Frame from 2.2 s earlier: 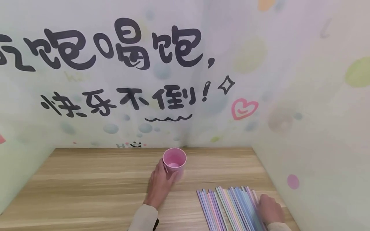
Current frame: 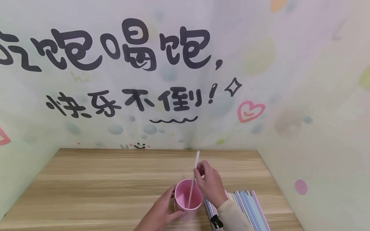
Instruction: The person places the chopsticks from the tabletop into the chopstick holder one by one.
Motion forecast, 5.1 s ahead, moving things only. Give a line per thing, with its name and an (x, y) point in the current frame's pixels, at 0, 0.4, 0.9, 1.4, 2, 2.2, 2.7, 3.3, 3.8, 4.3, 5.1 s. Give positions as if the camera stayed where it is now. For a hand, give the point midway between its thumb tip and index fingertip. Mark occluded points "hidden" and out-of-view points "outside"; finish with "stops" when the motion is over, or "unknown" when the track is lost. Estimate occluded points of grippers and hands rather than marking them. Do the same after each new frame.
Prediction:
pink chopstick: (261, 210) (261, 210) (261, 210) (261, 210) (262, 210) (262, 210) (264, 202) (237, 177) (214, 167) (200, 176) (195, 178)
right hand: (194, 170) (213, 174) (250, 191) (262, 207) (261, 209) (263, 210) (265, 192) (243, 160) (219, 153) (201, 167) (210, 173)

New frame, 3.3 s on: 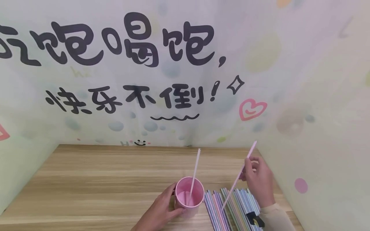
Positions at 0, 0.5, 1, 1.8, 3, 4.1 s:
pink chopstick: (239, 176) (215, 165) (202, 174) (196, 176) stops
right hand: (245, 159) (221, 152) (203, 165) (211, 172) (255, 201) (263, 211)

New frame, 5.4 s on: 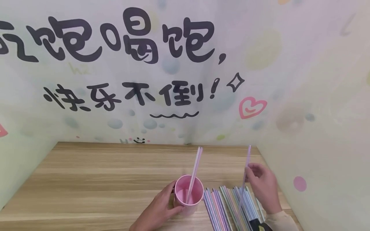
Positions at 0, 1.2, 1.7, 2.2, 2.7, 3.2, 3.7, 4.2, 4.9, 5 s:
purple chopstick: (245, 178) (201, 173) (198, 174) stops
light blue chopstick: hidden (262, 212) (262, 212) (262, 212) (262, 212) (262, 213) (262, 212) (261, 212) (262, 207) (258, 205)
right hand: (244, 166) (202, 166) (199, 169) (220, 175) (249, 190) (257, 205) (259, 209) (258, 208) (258, 196) (254, 192)

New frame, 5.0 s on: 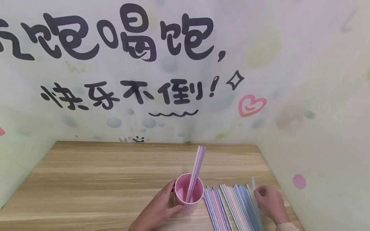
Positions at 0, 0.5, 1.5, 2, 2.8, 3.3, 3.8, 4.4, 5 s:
light blue chopstick: (258, 204) (231, 190) (203, 168) (199, 175) stops
right hand: (254, 191) (232, 167) (208, 156) (201, 164) (226, 170) (249, 187) (254, 199) (254, 201) (253, 202)

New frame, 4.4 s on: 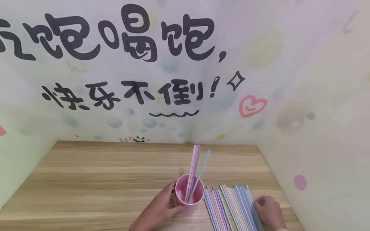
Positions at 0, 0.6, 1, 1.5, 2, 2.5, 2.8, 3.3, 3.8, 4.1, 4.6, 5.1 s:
pale green chopstick: (255, 207) (256, 208) (257, 209) (260, 195) (244, 176) (225, 158) (213, 166) (201, 175) stops
right hand: (254, 202) (254, 203) (255, 204) (260, 184) (252, 159) (232, 144) (219, 152) (204, 167) (208, 168) (220, 172) (242, 187) (251, 197)

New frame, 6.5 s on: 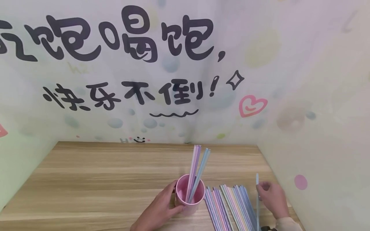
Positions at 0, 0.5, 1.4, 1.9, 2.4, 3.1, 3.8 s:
light blue chopstick: (258, 203) (241, 190) (212, 169) (202, 177) stops
right hand: (257, 185) (252, 167) (223, 152) (207, 165) (212, 168) (245, 193) (250, 203)

